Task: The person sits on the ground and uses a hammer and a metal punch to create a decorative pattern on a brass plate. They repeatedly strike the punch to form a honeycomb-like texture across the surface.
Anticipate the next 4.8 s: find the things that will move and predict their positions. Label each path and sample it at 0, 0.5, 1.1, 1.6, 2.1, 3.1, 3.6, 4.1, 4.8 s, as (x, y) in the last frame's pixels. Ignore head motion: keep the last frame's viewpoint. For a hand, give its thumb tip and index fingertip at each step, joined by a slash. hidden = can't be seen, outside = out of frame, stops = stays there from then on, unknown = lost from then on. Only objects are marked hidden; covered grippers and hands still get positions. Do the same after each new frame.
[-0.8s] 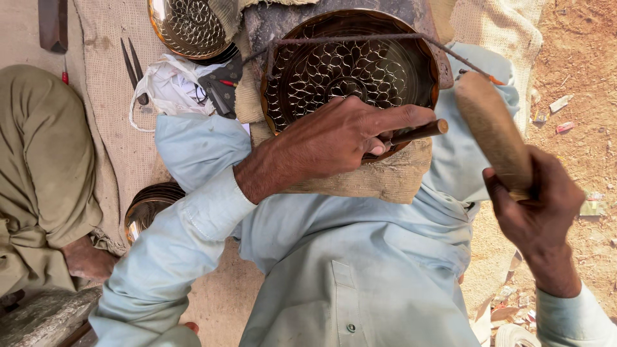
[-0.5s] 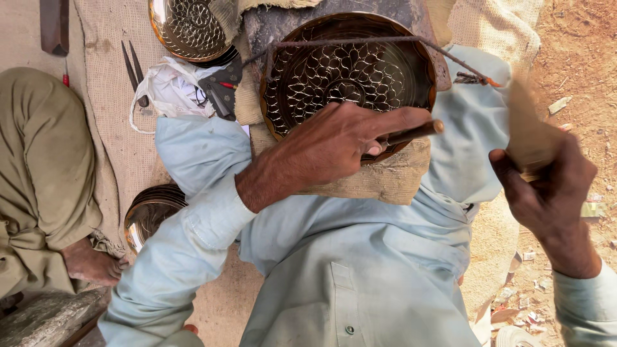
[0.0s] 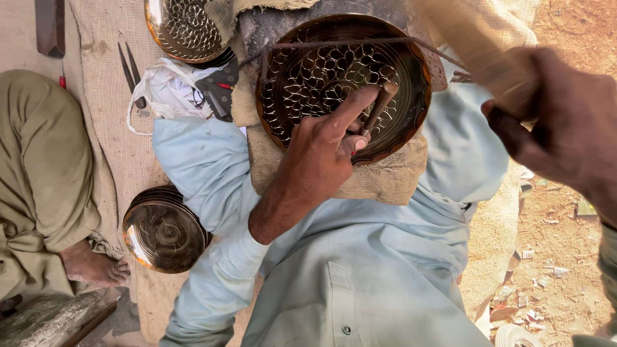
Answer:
wooden mallet stick: (482, 56) (387, 60) (411, 62) (509, 135) (577, 153) (349, 45) (378, 38) (457, 90) (429, 28)
metal punch: (378, 109) (321, 121) (354, 109) (410, 133) (423, 142) (322, 118) (352, 104) (408, 117) (311, 95)
left hand: (362, 140)/(374, 88) (346, 136)/(312, 110) (359, 139)/(347, 91) (381, 149)/(423, 112) (389, 151)/(441, 122) (351, 133)/(317, 112) (365, 130)/(346, 89) (386, 140)/(414, 94) (332, 126)/(308, 76)
right hand: (490, 111)/(512, 66) (461, 73)/(447, 27) (512, 90)/(493, 38) (489, 165)/(513, 144) (504, 163)/(542, 148) (457, 61)/(423, 5) (496, 68)/(468, 20) (495, 136)/(528, 99) (423, 97)/(445, 79)

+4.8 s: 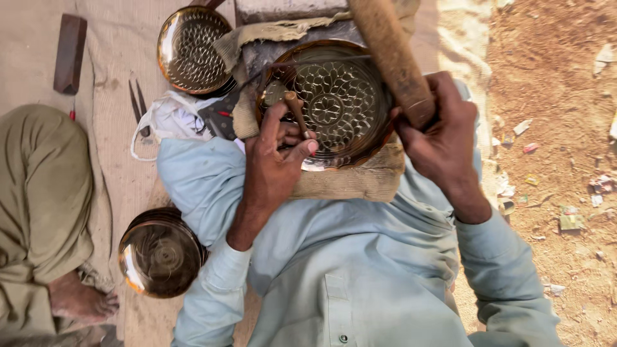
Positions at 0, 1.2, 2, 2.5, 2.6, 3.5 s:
wooden mallet stick: (393, 56) (428, 144) (417, 96) (284, 46) (327, 97) (432, 143)
metal punch: (298, 115) (376, 146) (334, 123) (295, 138) (300, 137) (365, 130)
left hand: (318, 141)/(295, 99) (354, 160)/(388, 130) (331, 147)/(328, 108) (325, 148)/(287, 127) (325, 148)/(288, 125) (348, 149)/(371, 108)
right hand: (395, 112)/(412, 96) (431, 176)/(447, 155) (449, 141)/(454, 106) (407, 99)/(392, 63) (414, 97)/(396, 65) (458, 181)/(464, 151)

